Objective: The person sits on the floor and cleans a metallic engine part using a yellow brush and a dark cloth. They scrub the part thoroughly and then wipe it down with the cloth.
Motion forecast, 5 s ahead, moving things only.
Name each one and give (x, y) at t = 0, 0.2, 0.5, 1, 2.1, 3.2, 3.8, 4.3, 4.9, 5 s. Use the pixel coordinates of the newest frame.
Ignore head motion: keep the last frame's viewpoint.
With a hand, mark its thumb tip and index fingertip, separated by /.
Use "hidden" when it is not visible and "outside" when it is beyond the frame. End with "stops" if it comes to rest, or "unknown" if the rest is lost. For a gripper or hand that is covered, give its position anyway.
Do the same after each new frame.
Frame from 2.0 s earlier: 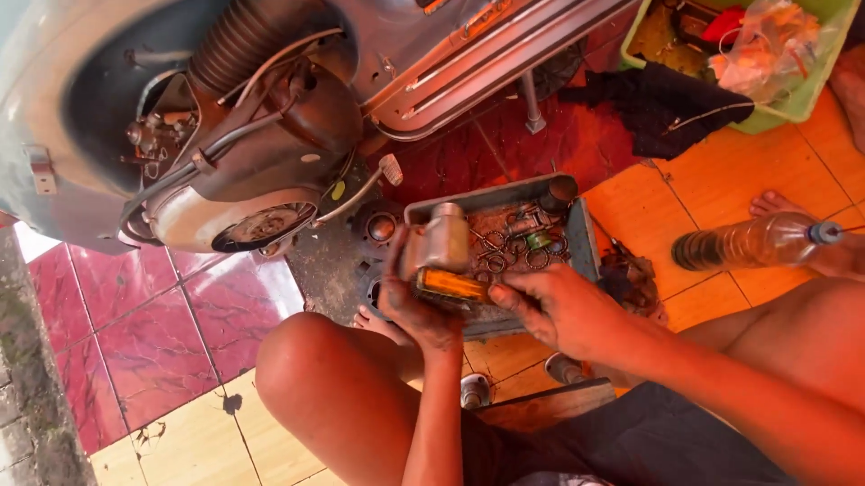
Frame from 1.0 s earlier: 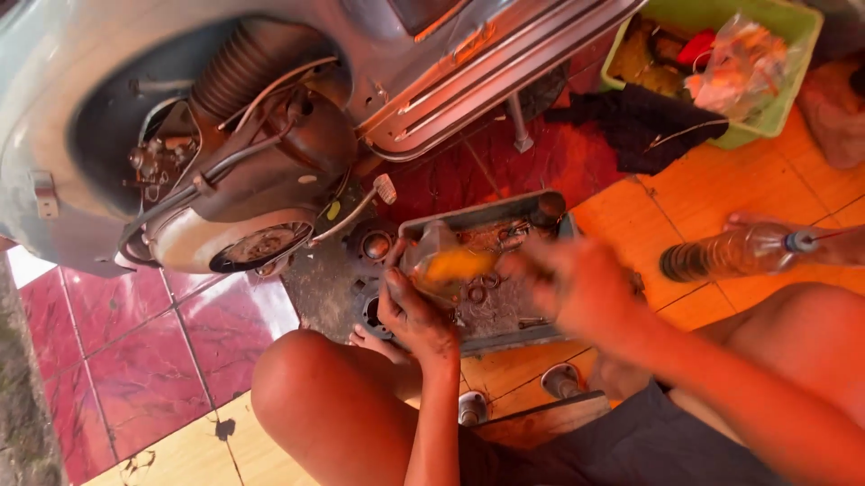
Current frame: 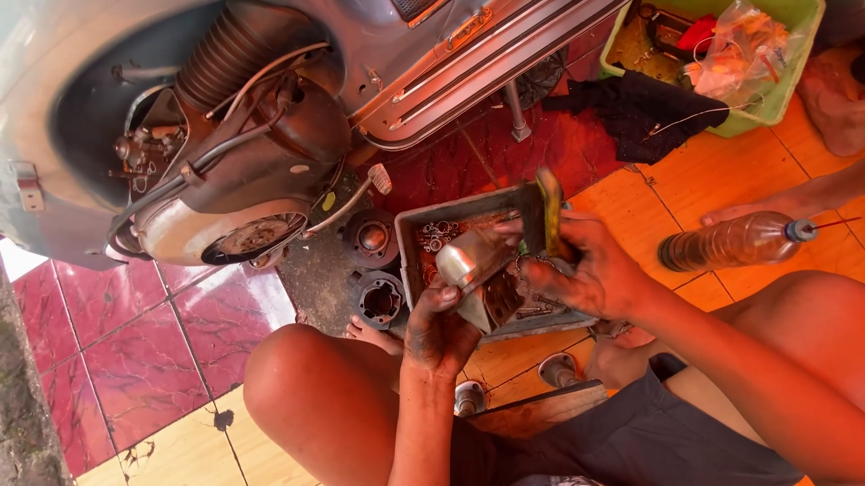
metal engine part (intake manifold with reed valve): (480, 277) (472, 275) (475, 284) (472, 271) (444, 273) (460, 272) (476, 277) (465, 273) (451, 262) (458, 261)
yellow brush: (550, 223) (516, 304) (529, 256) (506, 298) (538, 242) (534, 278) (534, 257) (503, 315) (532, 252) (517, 236)
left hand: (457, 291)/(474, 256) (427, 251)/(480, 256) (450, 262)/(484, 253) (461, 262)/(488, 257) (430, 252)/(431, 254) (465, 261)/(468, 238) (452, 261)/(473, 261) (449, 267)/(494, 247) (420, 256)/(440, 233) (425, 252)/(449, 217)
right hand: (514, 264)/(499, 244) (537, 293)/(545, 274) (538, 249)/(567, 246) (502, 288)/(542, 280) (544, 237)/(569, 241) (544, 266)/(560, 264) (544, 236)/(565, 248) (513, 300)/(545, 292) (529, 282)/(531, 288) (508, 301)/(513, 255)

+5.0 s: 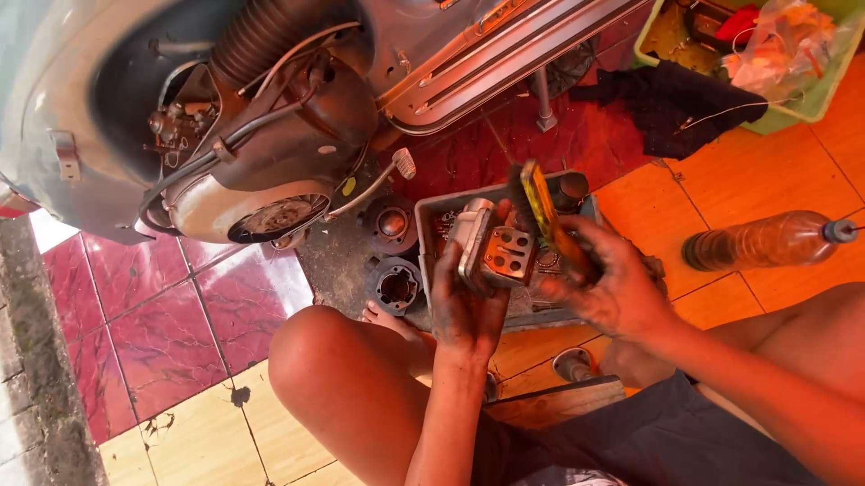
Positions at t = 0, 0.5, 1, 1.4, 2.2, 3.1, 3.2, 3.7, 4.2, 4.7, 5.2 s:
metal engine part (intake manifold with reed valve): (489, 246) (507, 276) (448, 262) (445, 267) (447, 291) (481, 302) (496, 313) (507, 327) (498, 327) (502, 339) (495, 319)
yellow brush: (551, 223) (541, 244) (544, 262) (511, 321) (506, 310) (543, 348) (555, 307) (542, 347) (542, 330) (576, 240) (553, 307)
left hand: (456, 235)/(480, 201) (475, 232)/(516, 225) (423, 248)/(440, 222) (417, 254)/(444, 233) (405, 280)/(448, 248) (466, 262)/(498, 255) (486, 274)/(495, 265) (512, 289)/(529, 294) (501, 288)/(518, 279) (504, 293)/(507, 290) (496, 280)/(515, 283)
right hand: (539, 288)/(545, 242) (519, 298)/(511, 235) (566, 243)/(588, 263) (526, 307)/(549, 303) (513, 306)/(539, 286) (536, 363)/(581, 314) (559, 311)/(580, 276) (534, 360)/(561, 318) (585, 358)/(569, 297) (568, 249)/(633, 221) (583, 287)/(574, 264)

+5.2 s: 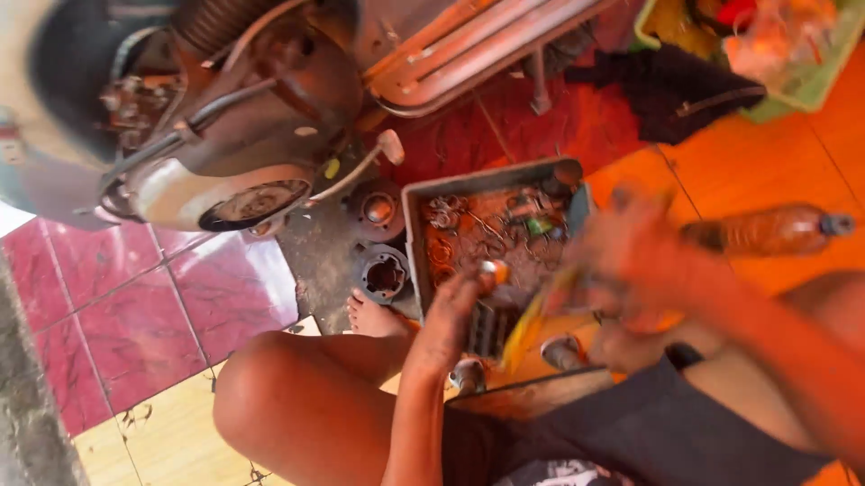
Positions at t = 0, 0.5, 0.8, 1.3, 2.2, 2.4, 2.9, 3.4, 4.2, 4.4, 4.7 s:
metal engine part (intake manifold with reed valve): (488, 317) (490, 337) (488, 301) (508, 317) (468, 320) (474, 309) (477, 300) (444, 287) (415, 269) (444, 276) (426, 279)
yellow brush: (547, 302) (566, 243) (525, 279) (521, 302) (578, 246) (550, 315) (592, 224) (570, 287) (525, 339) (497, 321) (536, 269)
left hand: (490, 277)/(509, 278) (492, 299)/(498, 284) (477, 275)/(498, 253) (472, 260)/(514, 269) (430, 267)/(464, 269) (452, 281)/(478, 274) (433, 246)/(465, 246) (391, 250)/(432, 241) (355, 246)/(412, 221) (394, 249)/(435, 231) (385, 258)/(412, 245)
right hand: (579, 282)/(571, 258) (572, 246)/(615, 218) (536, 274)/(571, 288) (527, 297)/(571, 302) (582, 249)/(603, 229) (558, 303)/(590, 302) (605, 225)/(628, 248) (595, 287)/(616, 292) (568, 352)/(527, 315) (536, 327)/(513, 292) (561, 276)/(560, 266)

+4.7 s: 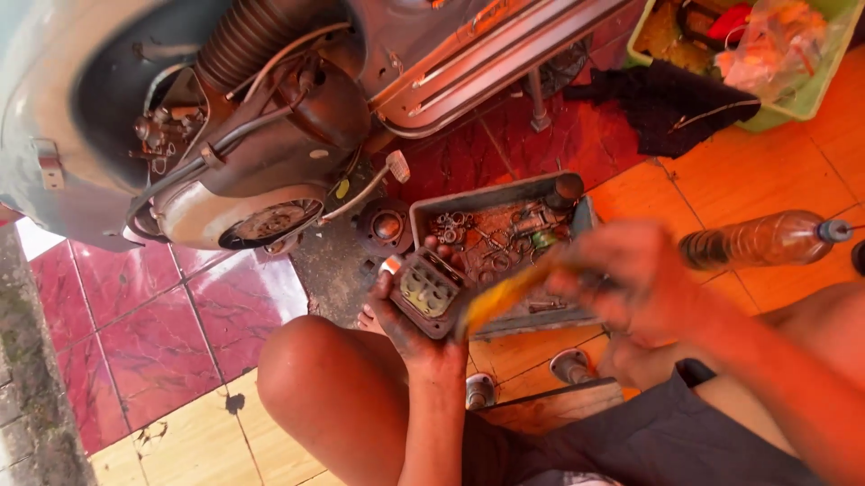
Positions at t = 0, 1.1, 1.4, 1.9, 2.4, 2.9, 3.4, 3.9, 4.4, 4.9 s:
metal engine part (intake manifold with reed valve): (427, 290) (433, 278) (427, 265) (485, 254) (492, 278) (466, 292) (464, 284) (441, 277) (436, 275) (430, 281)
yellow brush: (530, 278) (487, 290) (531, 220) (552, 198) (518, 202) (558, 233) (548, 207) (536, 223) (519, 302) (519, 302)
left hand: (388, 271)/(414, 258) (391, 253)/(445, 244) (368, 267)/(404, 242) (460, 247)/(477, 225) (460, 257)/(475, 239) (438, 264)/(448, 263) (436, 266)/(432, 265) (415, 249)/(423, 262) (393, 253)/(426, 250) (396, 254)/(418, 245)
right hand: (553, 285)/(552, 276) (501, 289)/(519, 285) (541, 227)/(546, 242) (518, 250)/(522, 231) (520, 237)/(531, 262) (575, 221)/(622, 229) (560, 209)/(603, 182) (554, 222)/(568, 222) (538, 287)/(549, 261) (636, 256)/(638, 256)

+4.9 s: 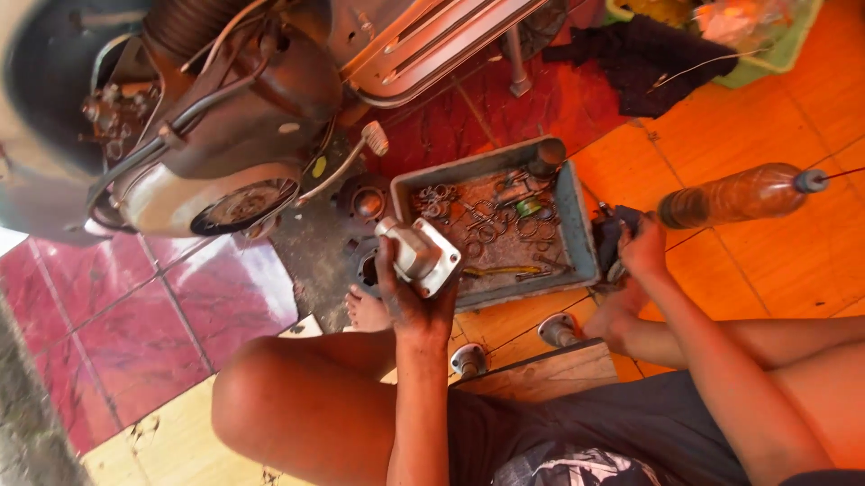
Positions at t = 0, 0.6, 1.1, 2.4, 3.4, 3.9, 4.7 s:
metal engine part (intake manifold with reed valve): (419, 254) (451, 243) (422, 253) (434, 254) (417, 240) (459, 227) (445, 225)
dark grey wiping cloth: (615, 243) (723, 207) (456, 222) (440, 205) (557, 234) (572, 226) (463, 273)
left hand: (382, 229)/(404, 218) (417, 229)/(441, 215) (418, 248)/(431, 231) (426, 238)/(438, 230) (366, 243)/(391, 195) (403, 225)/(438, 201) (400, 231)/(449, 199)
right hand: (623, 215)/(625, 215) (731, 191)/(705, 227) (491, 309)/(481, 276) (485, 272)/(455, 236) (604, 193)/(562, 191) (567, 267)/(578, 201) (534, 286)/(495, 270)

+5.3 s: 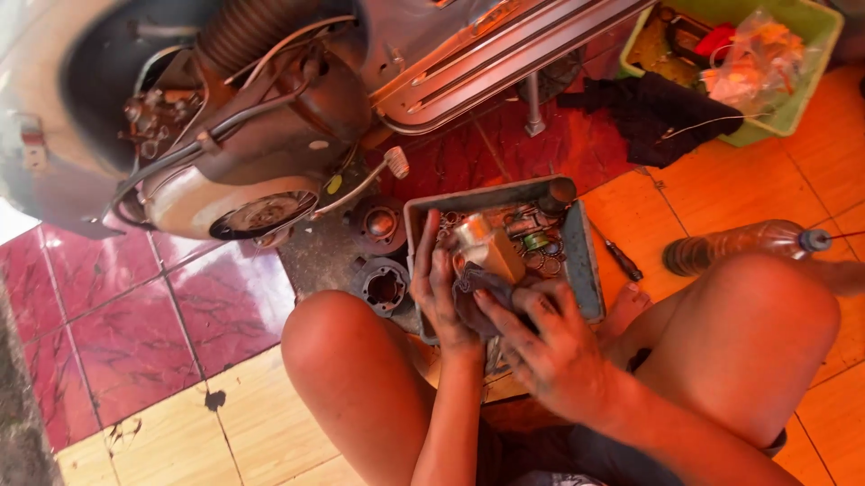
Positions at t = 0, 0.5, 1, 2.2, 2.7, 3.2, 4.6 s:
metal engine part (intake manifold with reed valve): (484, 252) (464, 251) (466, 254) (499, 276) (500, 282) (501, 306) (474, 266)
dark grey wiping cloth: (487, 297) (491, 251) (490, 274) (529, 267) (533, 269) (548, 288) (513, 299)
left hand: (439, 258)/(430, 217) (471, 252)/(461, 227) (456, 262)/(453, 235) (477, 260)/(480, 244) (474, 261)/(493, 253) (493, 259)/(499, 258) (441, 235)/(491, 233)
right hand: (500, 332)/(486, 296) (515, 296)/(489, 252) (506, 322)/(477, 288) (546, 254)/(504, 265) (551, 284)/(508, 237) (523, 228)/(487, 269) (529, 304)/(509, 279)

